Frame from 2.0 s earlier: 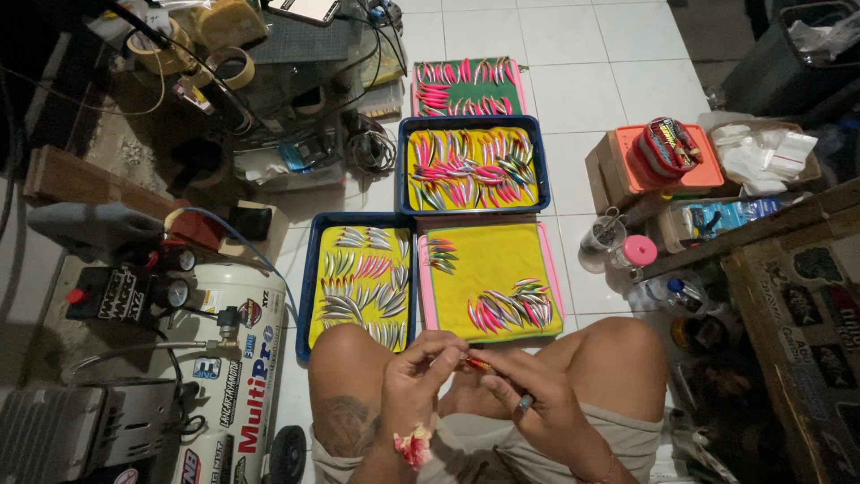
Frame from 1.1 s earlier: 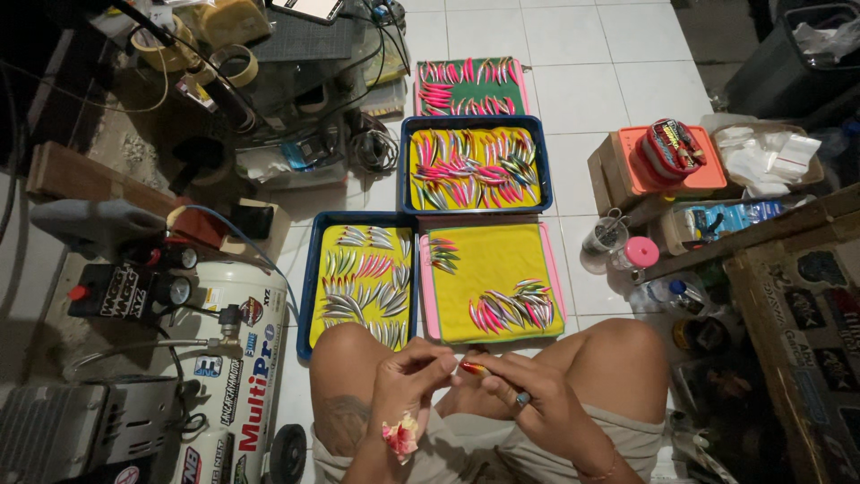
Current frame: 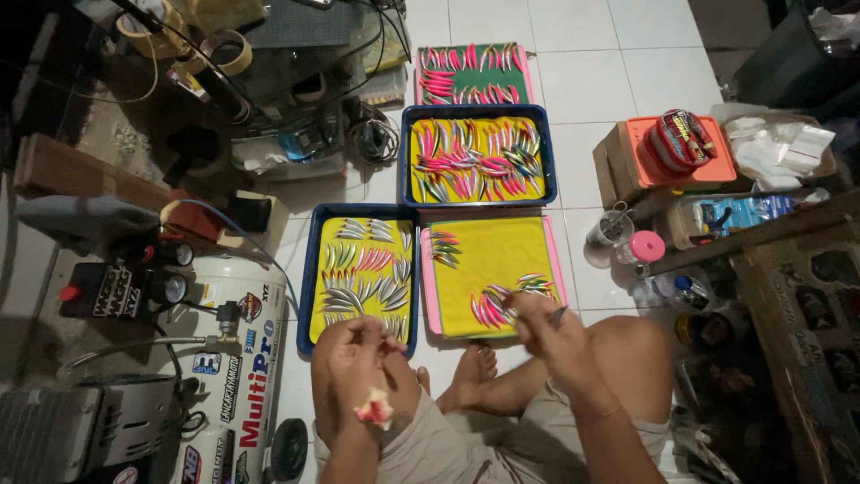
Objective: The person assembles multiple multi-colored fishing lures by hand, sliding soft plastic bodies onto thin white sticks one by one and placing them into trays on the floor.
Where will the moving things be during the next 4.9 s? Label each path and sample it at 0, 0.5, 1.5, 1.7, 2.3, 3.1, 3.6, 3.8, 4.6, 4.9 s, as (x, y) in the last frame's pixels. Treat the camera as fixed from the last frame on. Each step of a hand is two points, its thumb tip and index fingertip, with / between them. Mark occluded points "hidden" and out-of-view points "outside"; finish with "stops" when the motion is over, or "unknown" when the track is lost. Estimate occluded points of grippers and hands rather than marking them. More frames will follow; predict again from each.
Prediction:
dark red and yellow fishing lure: (508, 307) (463, 275) (448, 273) stops
pink and white fishing lure: hidden hidden hidden (471, 294) (486, 366) (496, 416) (494, 414) (494, 412) (486, 383) (498, 370)
slim gray-handled hand tool: (556, 316) hidden hidden hidden (531, 350) hidden hidden hidden hidden hidden
left hand: (381, 323)/(381, 325) (409, 312)/(417, 337) (434, 316)/(441, 339) (443, 320)/(440, 318) (481, 357)/(480, 339) (497, 395)/(497, 386) (502, 399)/(498, 388) (502, 400)/(493, 391) (502, 385)/(491, 379) (500, 380)/(503, 365)
right hand: (522, 304)/(505, 301) (469, 277)/(476, 294) (467, 306)/(475, 306) (468, 302)/(474, 304) (503, 348)/(508, 328) (524, 389)/(517, 379) (518, 389)/(515, 382) (516, 389)/(517, 385) (507, 366)/(507, 367) (508, 359)/(512, 363)

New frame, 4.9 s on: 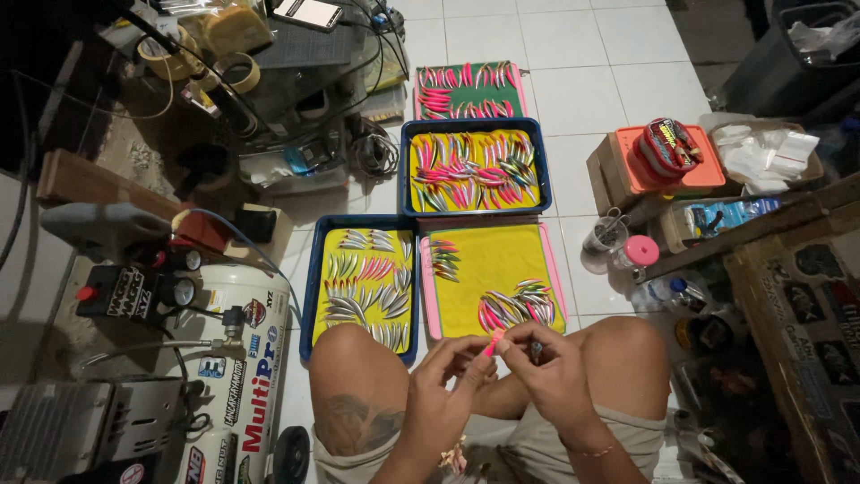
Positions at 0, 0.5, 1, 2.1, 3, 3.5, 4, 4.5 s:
pink and white fishing lure: (488, 351) (456, 353) (439, 345) (446, 335) (439, 352) (470, 352) (478, 360) (528, 356)
slim gray-handled hand tool: hidden (530, 358) (504, 383) (520, 385) (528, 359) (521, 363) (546, 339) (563, 392)
left hand: (488, 356)/(492, 344) (471, 348)/(468, 333) (469, 353)/(453, 342) (463, 344)/(453, 312) (466, 351)/(465, 338) (467, 349)/(475, 360) (481, 363)/(490, 350) (469, 343)/(472, 338)
right hand: (498, 342)/(502, 347) (497, 340)/(510, 330) (487, 359)/(485, 348) (474, 370)/(472, 362) (490, 345)/(485, 345) (485, 347)/(483, 344) (507, 326)/(500, 338) (528, 354)/(524, 348)

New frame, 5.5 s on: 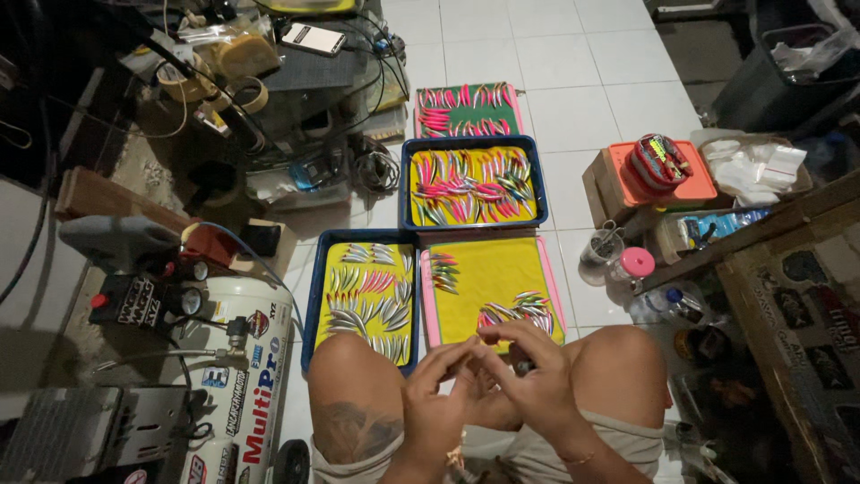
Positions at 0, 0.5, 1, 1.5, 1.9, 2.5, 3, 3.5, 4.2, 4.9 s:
pink and white fishing lure: (476, 346) (478, 350) (472, 350) (461, 356) (463, 361) (476, 359) (478, 367) stops
slim gray-handled hand tool: (521, 367) (517, 364) (516, 358) (496, 404) (477, 448) (513, 388) (511, 404) (508, 411) (512, 400) (510, 411)
left hand: (475, 360)/(478, 343) (477, 359)/(478, 339) (467, 354)/(467, 338) (458, 341)/(469, 324) (455, 342)/(464, 332) (458, 341)/(470, 336) (461, 346)/(465, 337) (412, 325)/(426, 354) (464, 346)/(457, 335) (442, 343)/(438, 332)
right hand: (479, 346)/(480, 337) (486, 341)/(485, 341) (484, 340)/(480, 352) (435, 438)/(434, 421) (435, 442)/(429, 426) (474, 368)/(473, 362) (473, 381)/(474, 362) (474, 385)/(474, 366) (474, 378)/(476, 362) (475, 385)/(480, 362)

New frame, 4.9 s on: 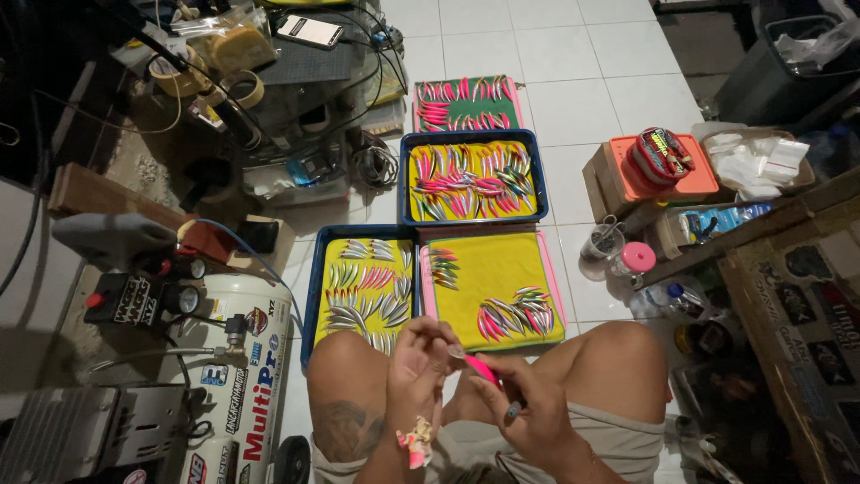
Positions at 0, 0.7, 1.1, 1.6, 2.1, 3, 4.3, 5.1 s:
pink and white fishing lure: (482, 368) (481, 367) (478, 371) (478, 367) (480, 357) (479, 386) (475, 360) (479, 363)
slim gray-handled hand tool: (512, 410) (512, 410) (508, 414) (509, 404) (531, 369) (533, 370) (521, 374) (514, 385)
left hand: (444, 341)/(439, 330) (450, 349)/(460, 352) (449, 353)/(456, 349) (467, 352)/(480, 350) (481, 367)/(486, 374) (477, 363)/(496, 383) (456, 344)/(472, 348) (466, 353)/(455, 336)
right hand: (477, 384)/(482, 360) (486, 384)/(485, 359) (484, 384)/(479, 361) (476, 379)/(482, 363) (488, 350)/(483, 352) (488, 362)/(487, 341) (487, 356)/(485, 336) (475, 372)/(476, 362)

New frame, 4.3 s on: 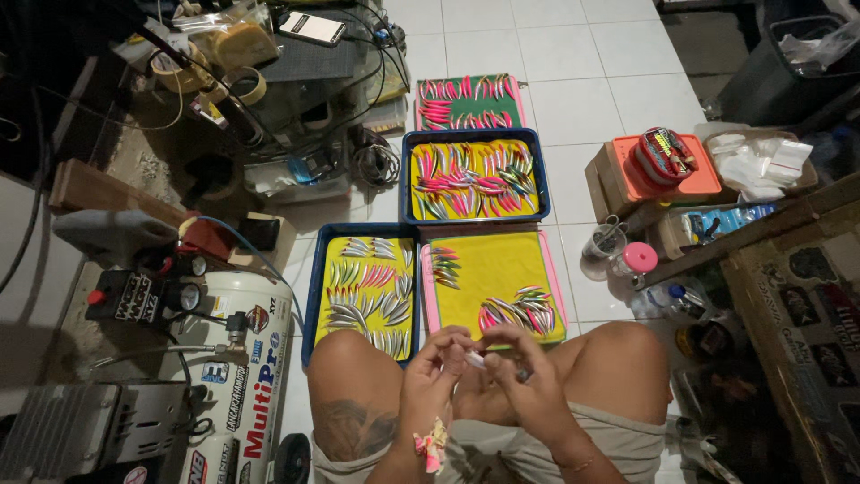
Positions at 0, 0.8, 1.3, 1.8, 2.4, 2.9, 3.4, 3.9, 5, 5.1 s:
slim gray-handled hand tool: (523, 375) (516, 386) (508, 399) (514, 396) (509, 398) (507, 398) (503, 399) (516, 395) stops
left hand: (458, 344)/(474, 349) (467, 354)/(456, 336) (457, 354)/(456, 344) (457, 352)/(434, 335) (454, 346)/(458, 345) (462, 350)/(464, 355) (450, 343)/(461, 354) (423, 334)/(428, 340) (461, 360)/(444, 342) (467, 357)/(460, 349)
right hand: (489, 357)/(487, 336) (477, 373)/(478, 363) (467, 381)/(471, 371) (477, 379)/(481, 364) (477, 380)/(477, 360) (476, 379)/(476, 362) (473, 381)/(473, 361) (478, 378)/(477, 364) stops

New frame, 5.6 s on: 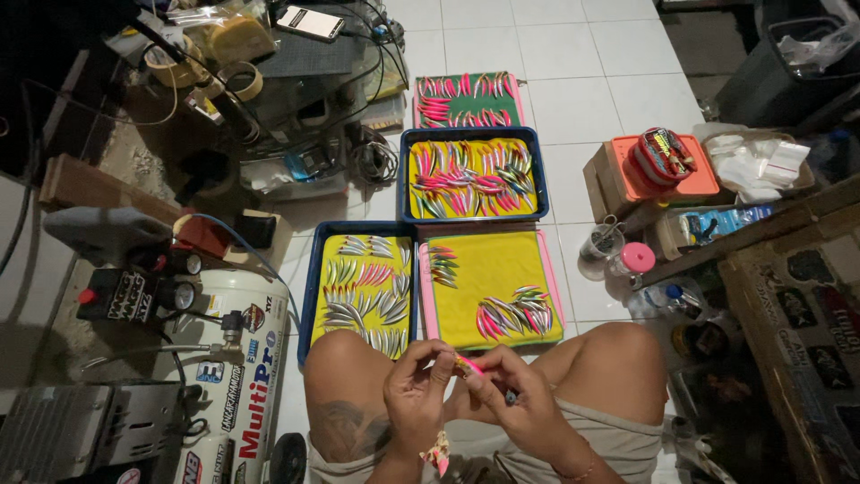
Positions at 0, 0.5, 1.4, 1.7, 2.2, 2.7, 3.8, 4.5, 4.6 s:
left hand: (449, 357)/(449, 352) (420, 341)/(424, 351) (438, 347)/(438, 347) (438, 342)/(433, 358) (449, 350)/(461, 354) (447, 350)/(454, 345) (476, 367)/(469, 352) (464, 364)/(456, 359) (465, 363)/(457, 363)

